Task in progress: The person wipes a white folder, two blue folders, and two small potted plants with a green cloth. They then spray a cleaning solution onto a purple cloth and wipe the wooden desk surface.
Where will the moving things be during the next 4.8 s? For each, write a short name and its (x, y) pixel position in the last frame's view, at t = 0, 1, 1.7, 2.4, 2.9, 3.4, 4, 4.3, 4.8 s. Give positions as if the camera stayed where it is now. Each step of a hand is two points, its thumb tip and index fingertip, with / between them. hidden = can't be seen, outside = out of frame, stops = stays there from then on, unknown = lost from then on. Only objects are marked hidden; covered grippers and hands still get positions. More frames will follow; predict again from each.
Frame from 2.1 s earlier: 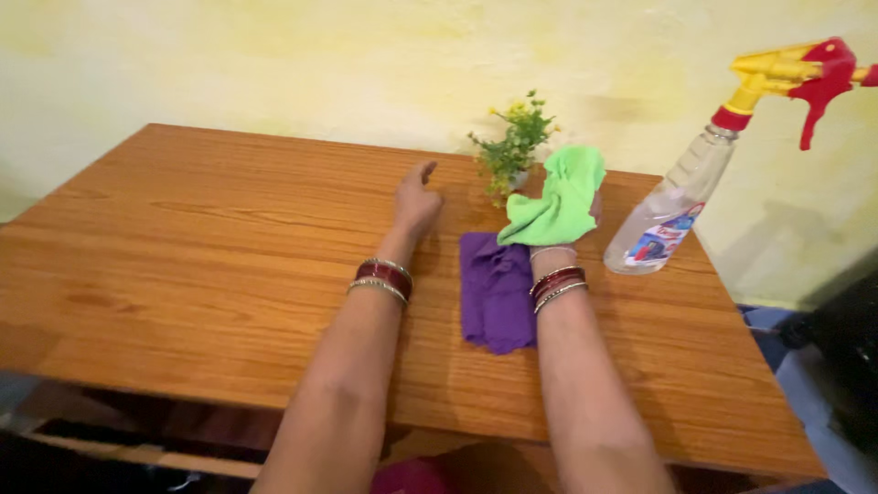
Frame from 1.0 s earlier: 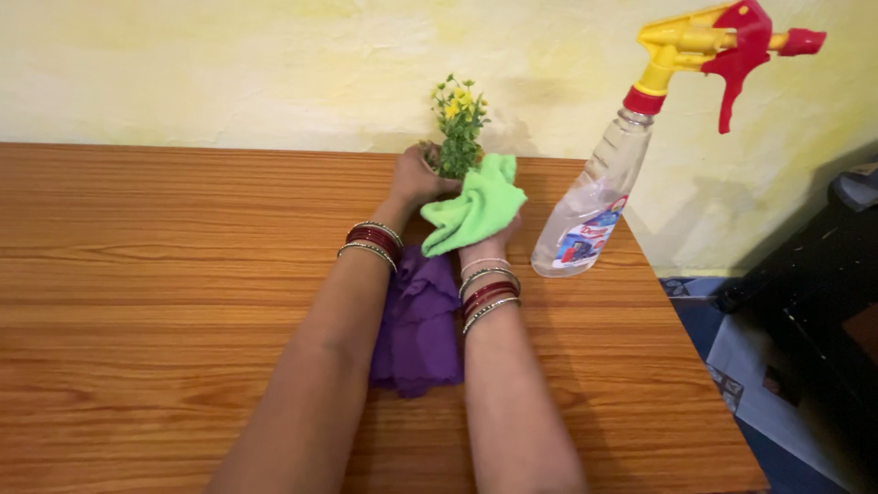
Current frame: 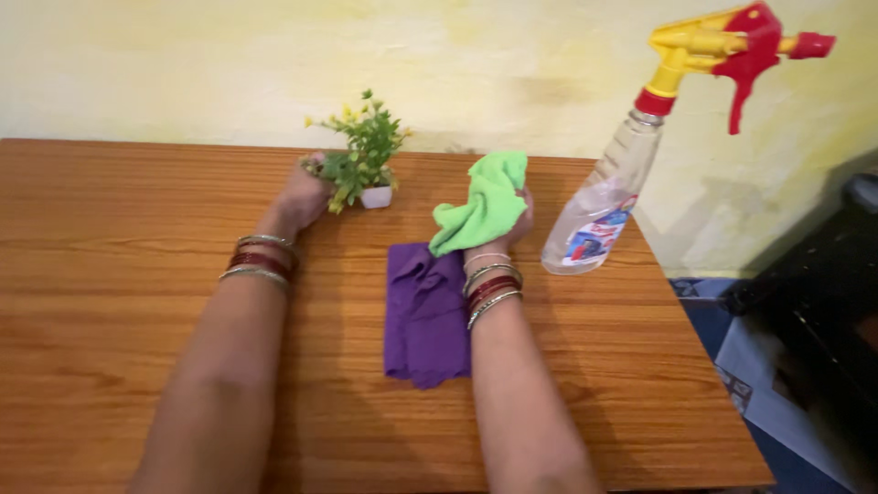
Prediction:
small potted plant with yellow flowers: (361, 158) (371, 170) (140, 130) outside outside outside hidden outside hidden
green cloth: (486, 206) (411, 224) (356, 139) outside outside outside outside outside outside
left hand: (341, 182)/(343, 169) (388, 206)/(381, 182) (201, 194)/(177, 142) outside outside outside unknown
right hand: (519, 186)/(509, 174) (424, 178)/(404, 177) (379, 116)/(381, 73) outside outside outside outside outside outside

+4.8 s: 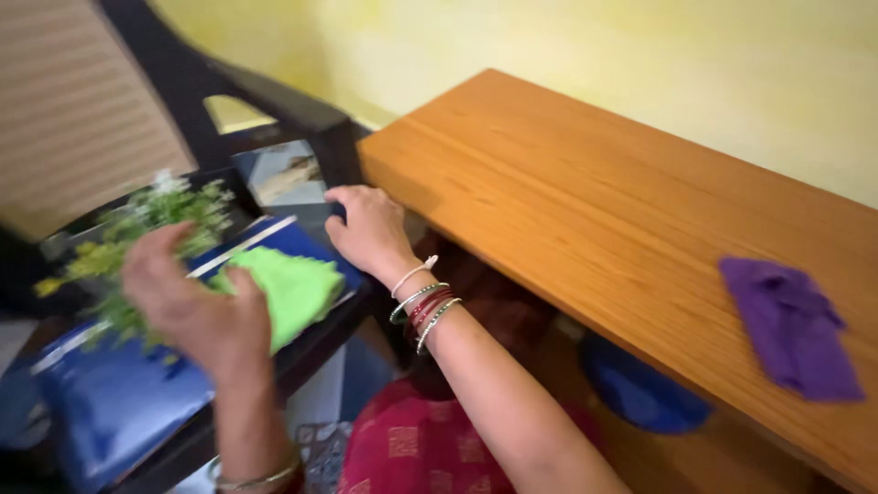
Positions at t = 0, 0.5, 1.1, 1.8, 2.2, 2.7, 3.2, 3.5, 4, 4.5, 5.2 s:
clear spray bottle with yellow and red trigger: outside outside outside (838, 164) (758, 169) (805, 174) (824, 187) (803, 186) outside outside outside
left hand: (225, 275)/(190, 240) (729, 241)/(729, 213) (804, 274)/(801, 246) outside/(796, 174) (827, 208)/(784, 191) (877, 221)/(836, 196) outside/(857, 222) (871, 224)/(846, 208) outside outside outside
right hand: (332, 221)/(329, 198) (842, 182)/(867, 167) outside (816, 69)/(775, 47) (686, 93)/(686, 111) (735, 80)/(739, 100) (743, 99)/(751, 117) (717, 110)/(718, 115) (784, 106)/(787, 119) outside (787, 155)/(777, 168)

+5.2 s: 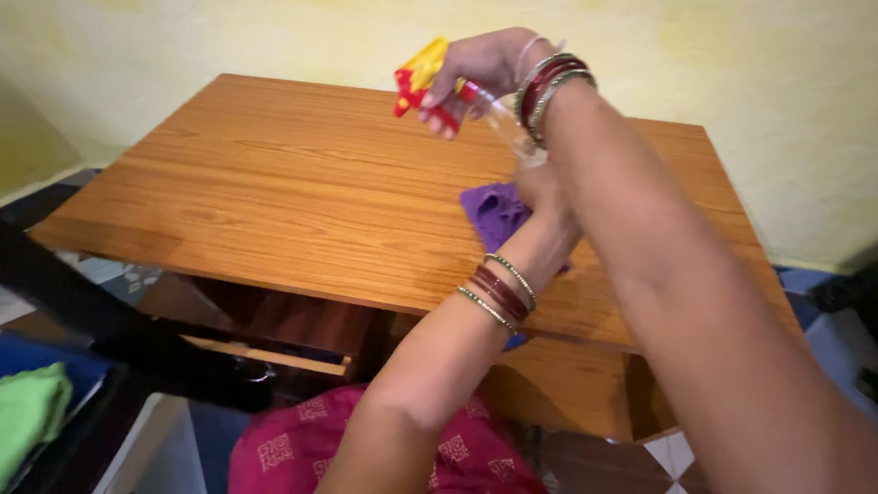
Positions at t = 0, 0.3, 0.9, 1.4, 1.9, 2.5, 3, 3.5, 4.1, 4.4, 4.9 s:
purple cloth: (502, 220) (502, 220) (502, 220) (502, 220) (395, 207) (277, 148) (249, 123) (146, 141) (229, 91) (178, 90) (162, 119)
clear spray bottle with yellow and red trigger: (513, 137) (411, 137) (420, 103) (436, 82) (437, 77) (309, 84) stops
left hand: (587, 137)/(571, 131) (493, 142)/(485, 141) (454, 168)/(442, 138) (459, 150)/(438, 122) (466, 154)/(445, 113) (201, 186)/(190, 177) (183, 183)/(166, 178) (165, 174)/(147, 164) (168, 182)/(152, 170) (157, 187)/(141, 172) (141, 176)/(134, 174)
right hand: (428, 107)/(430, 120) (350, 119)/(355, 130) (350, 48)/(354, 46) (493, 206)/(512, 184) (400, 232)/(397, 216) (290, 165)/(275, 142) (255, 143)/(256, 117) (156, 164)/(145, 147) (256, 106)/(257, 91) (196, 109)/(190, 87) (181, 146)/(175, 125)

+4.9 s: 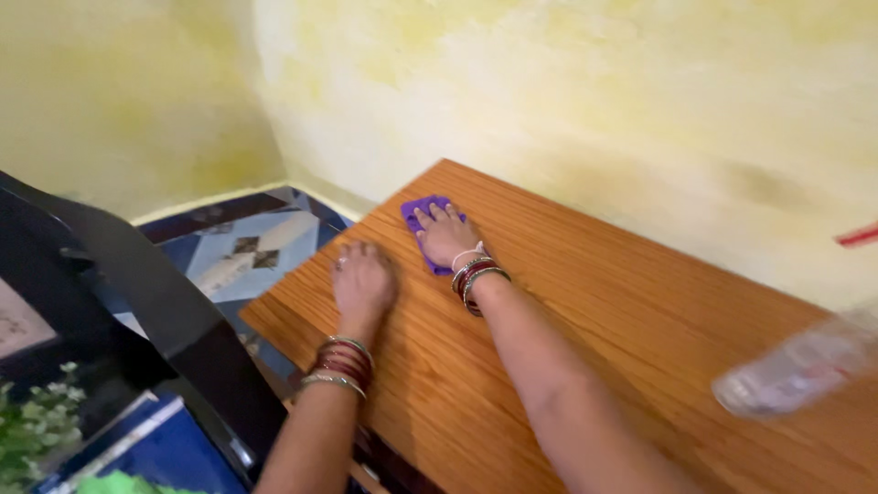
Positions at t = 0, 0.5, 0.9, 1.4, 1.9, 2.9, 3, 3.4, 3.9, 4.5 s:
purple cloth: (434, 231) (418, 276) (427, 214) (508, 224) (409, 241) (475, 190) (470, 186) (423, 242) (467, 217) (357, 281)
left hand: (380, 258)/(372, 251) (380, 275)/(357, 242) (380, 278)/(361, 248) (372, 272)/(354, 244) (377, 273)/(356, 249) (390, 278)/(368, 252) (391, 276)/(370, 249) (391, 290)/(370, 278) (390, 312)/(374, 290) (375, 299)/(319, 283)
right hand: (418, 234)/(417, 210) (396, 264)/(402, 256) (413, 206)/(421, 195) (497, 212)/(507, 196) (395, 232)/(403, 208) (472, 176)/(479, 180) (466, 181)/(472, 178) (411, 235)/(400, 216) (453, 213)/(447, 191) (348, 283)/(329, 265)

